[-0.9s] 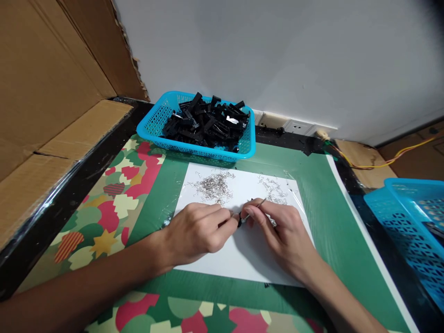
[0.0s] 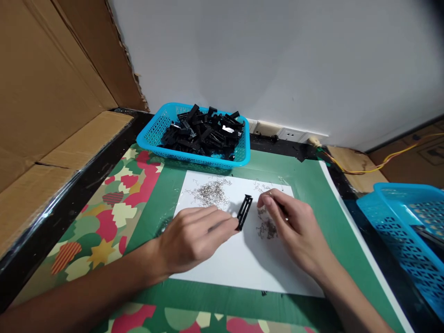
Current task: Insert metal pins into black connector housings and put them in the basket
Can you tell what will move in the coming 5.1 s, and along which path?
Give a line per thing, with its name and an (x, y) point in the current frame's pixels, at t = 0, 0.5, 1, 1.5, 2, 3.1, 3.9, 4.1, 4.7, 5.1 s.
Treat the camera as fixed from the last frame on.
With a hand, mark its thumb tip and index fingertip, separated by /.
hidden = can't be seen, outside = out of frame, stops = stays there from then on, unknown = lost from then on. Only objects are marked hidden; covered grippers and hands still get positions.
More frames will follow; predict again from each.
black connector housing: (243, 212) (215, 180) (249, 202) (255, 204) (246, 208) (250, 216) (248, 215) (250, 216) (250, 214) (248, 210)
thin metal pick tool: (281, 209) hidden hidden hidden hidden (264, 250) (265, 263) (265, 265) (264, 270) (260, 251)
left hand: (234, 228)/(237, 228) (220, 194)/(217, 188) (249, 219)/(240, 218) (251, 218)/(249, 228) (247, 218)/(245, 231) (249, 239)/(230, 225) (245, 233)/(231, 225) (246, 235)/(231, 228) (248, 234)/(232, 231) (243, 222)/(232, 220)
right hand: (264, 199)/(264, 214) (235, 210)/(232, 216) (254, 212)/(250, 219) (254, 215)/(249, 222) (257, 217)/(248, 217) (255, 231)/(250, 235) (259, 236)/(251, 239) (258, 238)/(251, 239) (260, 238)/(248, 236) (263, 233)/(248, 222)

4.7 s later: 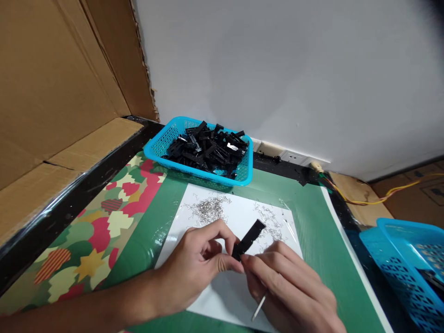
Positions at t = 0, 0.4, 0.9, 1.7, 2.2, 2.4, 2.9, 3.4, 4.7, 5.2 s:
black connector housing: (248, 240) (246, 235) (242, 240) (244, 248) (243, 253) (242, 253) (239, 251) (251, 237) hidden hidden
thin metal pick tool: (259, 307) (255, 284) (254, 269) (266, 232) (256, 231) (256, 232) (257, 239) (310, 220) hidden hidden
left hand: (244, 262)/(227, 257) (240, 249)/(228, 244) (236, 248)/(235, 242) (234, 251)/(242, 251) (232, 251)/(239, 260) (230, 250)/(233, 264) (228, 249)/(236, 257) (233, 243)/(238, 238) (208, 188)/(212, 185) (214, 148)/(210, 145)
right hand: (256, 268)/(244, 266) (260, 262)/(245, 249) (262, 249)/(244, 244) (265, 232)/(257, 242) (253, 233)/(250, 252) (254, 238)/(254, 261) (254, 246)/(247, 261) (308, 224)/(294, 227) unknown

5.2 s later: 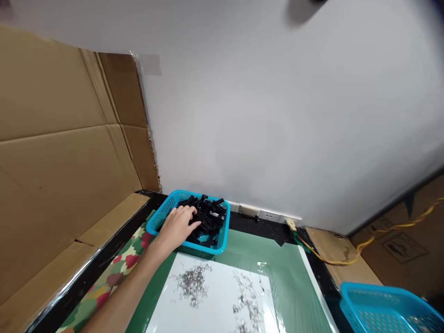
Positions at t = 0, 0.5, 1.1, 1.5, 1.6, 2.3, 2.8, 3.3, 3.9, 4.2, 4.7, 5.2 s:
black connector housing: hidden (191, 208) (216, 293) (215, 302) (215, 304) (214, 307) (214, 306) (221, 332) outside outside stops
thin metal pick tool: hidden hidden (241, 296) (245, 304) (247, 305) outside outside outside outside outside outside outside
left hand: (198, 218)/(196, 215) (189, 213)/(196, 202) (209, 294)/(205, 295) (213, 308)/(217, 303) (214, 309)/(218, 305) (214, 311)/(217, 309) (213, 311)/(217, 309) (220, 328)/(225, 330) outside (223, 332)/outside (223, 328)/outside (222, 327)/outside

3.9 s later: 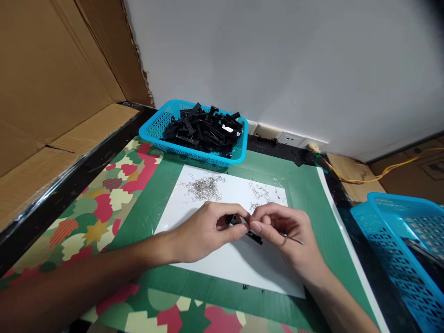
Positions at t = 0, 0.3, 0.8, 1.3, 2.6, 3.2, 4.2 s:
black connector housing: (246, 229) (245, 228) (244, 227) (245, 227) (236, 214) (233, 222) (235, 244)
thin metal pick tool: (291, 239) (288, 235) (281, 236) (278, 236) (300, 259) (270, 277) (285, 252)
left hand: (249, 228)/(252, 231) (248, 224)/(252, 232) (247, 221)/(250, 233) (246, 220)/(250, 234) (244, 202)/(239, 212) (239, 202)/(240, 218) (245, 209)/(246, 236)
right hand: (251, 222)/(252, 226) (252, 220)/(253, 225) (250, 219)/(251, 226) (249, 219)/(249, 220) (265, 230)/(262, 236) (253, 239)/(241, 241) (249, 226)/(250, 234)

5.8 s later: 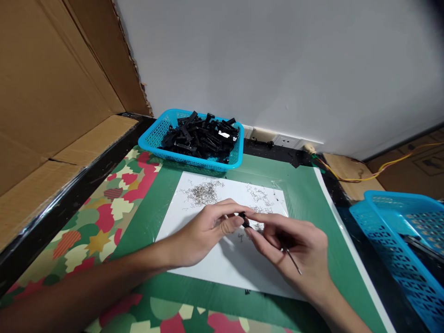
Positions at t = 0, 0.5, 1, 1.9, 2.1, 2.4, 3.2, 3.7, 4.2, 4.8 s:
black connector housing: (245, 221) (245, 225) (243, 214) (232, 206) (232, 205) (232, 206) (227, 205) (230, 211) (230, 212) (229, 207)
thin metal pick tool: (293, 262) (273, 251) (272, 223) (248, 192) (247, 193) (248, 194) (243, 197) (248, 195) (248, 196) (241, 194)
left hand: (247, 218)/(259, 218) (240, 220)/(246, 217) (231, 213)/(238, 210) (225, 209)/(231, 214) (225, 208)/(231, 213) (228, 211)/(228, 217) (227, 210)/(228, 214) (229, 210)/(231, 216) (229, 212)/(230, 216) (226, 212)/(227, 217)
right hand: (252, 229)/(248, 218) (250, 229)/(240, 221) (254, 222)/(243, 206) (238, 194)/(239, 210) (236, 195)/(237, 211) (236, 197)/(238, 211) (238, 198)/(232, 207) (241, 196)/(239, 211) (239, 197)/(238, 212) (237, 198)/(235, 213)

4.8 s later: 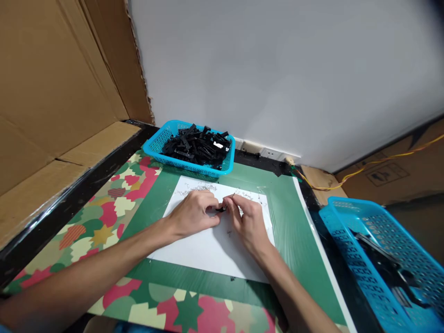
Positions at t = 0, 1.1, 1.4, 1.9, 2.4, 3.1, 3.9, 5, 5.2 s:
black connector housing: (221, 207) (238, 213) (236, 219) (240, 224) (233, 223) (230, 224) (233, 208) (226, 214) (227, 213)
thin metal pick tool: (231, 196) hidden hidden (267, 216) (264, 218) (260, 221) hidden (241, 208) (237, 206)
left hand: (218, 212)/(218, 216) (217, 214)/(235, 210) (214, 214)/(233, 214) (218, 219)/(235, 213) (221, 225)/(235, 217) (214, 218)/(226, 222) (223, 211)/(229, 209) (222, 217)/(222, 220) (222, 216)/(222, 222)
right hand: (228, 199)/(225, 212) (251, 219)/(241, 216) (254, 216)/(241, 217) (259, 218)/(241, 218) (250, 227)/(237, 222) (250, 225)/(231, 218) (257, 200)/(248, 197) (233, 208)/(230, 215) (233, 207)/(231, 219)

